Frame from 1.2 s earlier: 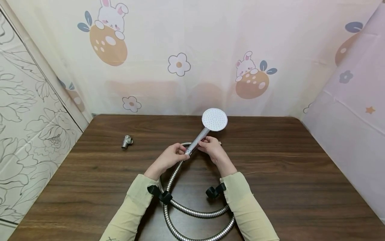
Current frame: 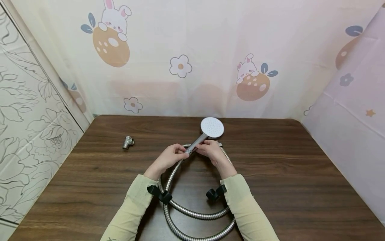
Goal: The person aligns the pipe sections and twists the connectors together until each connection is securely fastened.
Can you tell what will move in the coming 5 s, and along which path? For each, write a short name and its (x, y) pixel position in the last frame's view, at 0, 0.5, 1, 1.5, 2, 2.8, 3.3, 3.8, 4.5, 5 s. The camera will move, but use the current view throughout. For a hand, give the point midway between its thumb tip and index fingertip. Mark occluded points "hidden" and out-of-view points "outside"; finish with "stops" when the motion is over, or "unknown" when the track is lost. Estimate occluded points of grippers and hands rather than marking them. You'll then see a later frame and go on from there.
left hand: (193, 154) (192, 155) (190, 153) (184, 148) (176, 146) (157, 144) (145, 141) (139, 140) stops
right hand: (202, 145) (203, 145) (209, 142) (220, 137) (225, 142) (229, 145) (229, 147) (228, 147) (225, 143) (223, 146)

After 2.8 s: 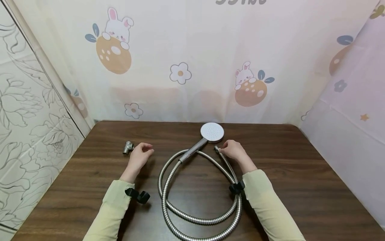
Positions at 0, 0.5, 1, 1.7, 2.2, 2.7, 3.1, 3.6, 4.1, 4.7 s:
small metal valve fitting: (128, 147) (129, 146) (131, 146) (130, 144) (131, 145) (131, 145) (133, 144) (142, 143) (148, 141) (153, 141)
left hand: (157, 148) (145, 145) (139, 145) (137, 143) (137, 145) (136, 146) (141, 144) (149, 142) (155, 140) (159, 139)

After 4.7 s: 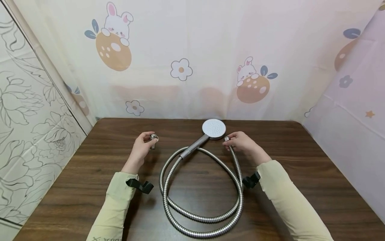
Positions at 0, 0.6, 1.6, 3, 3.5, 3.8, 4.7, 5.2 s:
small metal valve fitting: (154, 139) (159, 137) (165, 134) (177, 131) (179, 129) (180, 128) stops
left hand: (160, 136) (164, 135) (171, 131) (185, 129) (187, 126) (187, 125) (189, 126) (191, 126)
right hand: (230, 142) (229, 137) (221, 132) (209, 131) (203, 132) (201, 132) (197, 137) (197, 136)

